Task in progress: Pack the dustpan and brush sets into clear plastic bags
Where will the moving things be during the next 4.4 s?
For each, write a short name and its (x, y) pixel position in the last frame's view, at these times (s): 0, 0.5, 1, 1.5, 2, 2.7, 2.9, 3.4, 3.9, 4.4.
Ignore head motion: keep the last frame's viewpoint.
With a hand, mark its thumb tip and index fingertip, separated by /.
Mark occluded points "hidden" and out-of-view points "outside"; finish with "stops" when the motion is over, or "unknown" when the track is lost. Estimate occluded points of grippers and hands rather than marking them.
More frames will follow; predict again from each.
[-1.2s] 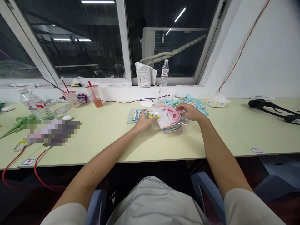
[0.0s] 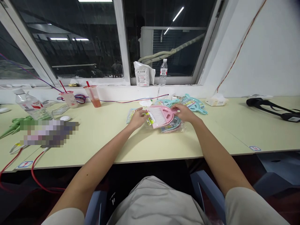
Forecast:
pink dustpan and brush set in a clear bag: (161, 116) (160, 116) (159, 116) (159, 115) (154, 118) (155, 129) (155, 123) (155, 122) (154, 121) (156, 119)
yellow-green printed label card: (150, 118) (150, 119) (149, 119) (151, 117) (143, 120) (146, 121) (152, 114) (152, 113) (152, 109) (154, 107)
left hand: (150, 117)/(149, 113) (149, 118)/(147, 112) (145, 114)/(143, 111) (145, 112)/(142, 112) (146, 117)/(142, 113) (147, 118)/(147, 115) (144, 115)/(144, 112) (144, 112)/(141, 111) (143, 107)/(141, 104) (143, 105)/(141, 102)
right hand: (175, 114)/(171, 110) (174, 114)/(170, 110) (172, 115)/(169, 111) (172, 114)/(168, 110) (166, 118)/(164, 114) (157, 118)/(156, 112) (159, 115)/(161, 109) (162, 111)/(164, 107) unknown

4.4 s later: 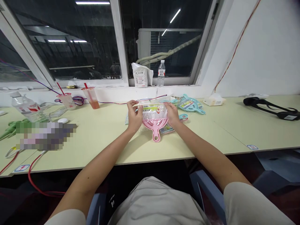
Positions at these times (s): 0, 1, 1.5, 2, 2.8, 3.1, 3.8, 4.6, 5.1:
pink dustpan and brush set in a clear bag: (155, 121) (154, 127) (154, 127) (154, 128) (153, 127) (154, 129) stops
yellow-green printed label card: (152, 108) (148, 116) (147, 118) (147, 118) (144, 112) (143, 114) (143, 115) (143, 117) (142, 118)
left hand: (141, 107)/(139, 103) (143, 114)/(142, 115) (145, 116)/(146, 116) (142, 121)/(144, 117) (142, 114)/(141, 114) (148, 113)/(145, 114) (148, 114)/(148, 111) (148, 113)/(146, 111) (148, 115)/(145, 114)
right hand: (165, 103)/(163, 104) (160, 106)/(158, 109) (158, 107)/(158, 110) (158, 107)/(157, 111) (158, 108)/(158, 111) (155, 109)/(155, 112) stops

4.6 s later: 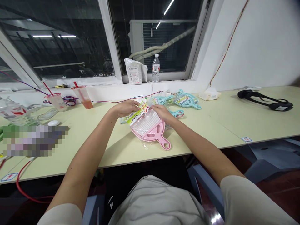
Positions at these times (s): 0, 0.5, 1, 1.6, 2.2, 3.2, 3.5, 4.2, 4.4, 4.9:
yellow-green printed label card: (138, 115) (136, 116) (135, 116) (137, 117) (142, 115) (147, 111) (147, 111) (149, 115) (149, 116) (146, 121)
left hand: (143, 112)/(141, 109) (142, 113)/(140, 113) (142, 114)/(142, 114) (144, 115)/(141, 115) (149, 113)/(147, 112) (139, 112)/(136, 109) (138, 115)/(136, 108) (143, 113)/(142, 114) (143, 114)/(142, 115) (138, 112)/(136, 106)
right hand: (150, 106)/(150, 110) (151, 106)/(150, 111) (151, 106)/(150, 110) (151, 107)/(150, 110) (149, 109)/(151, 112) (154, 105)/(156, 108) (154, 105)/(156, 108) (155, 104)/(156, 107) (155, 104)/(156, 107) (151, 106)/(151, 107)

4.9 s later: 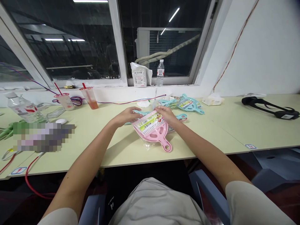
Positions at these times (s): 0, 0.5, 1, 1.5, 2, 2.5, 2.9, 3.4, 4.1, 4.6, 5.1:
pink dustpan and brush set in a clear bag: (153, 129) (149, 122) (148, 123) (148, 124) (148, 125) (148, 120) (150, 120) (153, 120) (137, 107) (136, 113) (135, 114)
yellow-green printed label card: (150, 122) (150, 114) (148, 116) (147, 116) (145, 115) (148, 112) (149, 112) (151, 113) (131, 107) (130, 113) (129, 115)
left hand: (143, 114)/(141, 108) (139, 111)/(138, 106) (134, 111)/(133, 112) (142, 114)/(134, 113) (141, 113)/(133, 112) (138, 110)/(130, 110) (136, 110)/(131, 112) (138, 113)/(138, 108) (126, 109)/(124, 111) (127, 123)/(126, 121) (118, 119)/(119, 119)
right hand: (156, 109)/(156, 110) (158, 107)/(160, 105) (155, 111)/(162, 109) (152, 113)/(153, 112) (148, 114)/(146, 117) (157, 106)/(161, 109) (159, 104)/(158, 107) (160, 104)/(161, 107) (147, 107)/(148, 102) (150, 112)/(148, 112) (137, 134)/(138, 135)

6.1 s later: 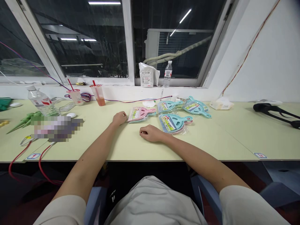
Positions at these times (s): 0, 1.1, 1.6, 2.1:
left hand: (126, 117)/(126, 117) (133, 116)/(132, 116) (127, 114)/(125, 112) (127, 117)/(128, 116)
right hand: (142, 134)/(142, 137) (148, 122)/(148, 126) (150, 121)/(148, 120) (153, 117)/(150, 114)

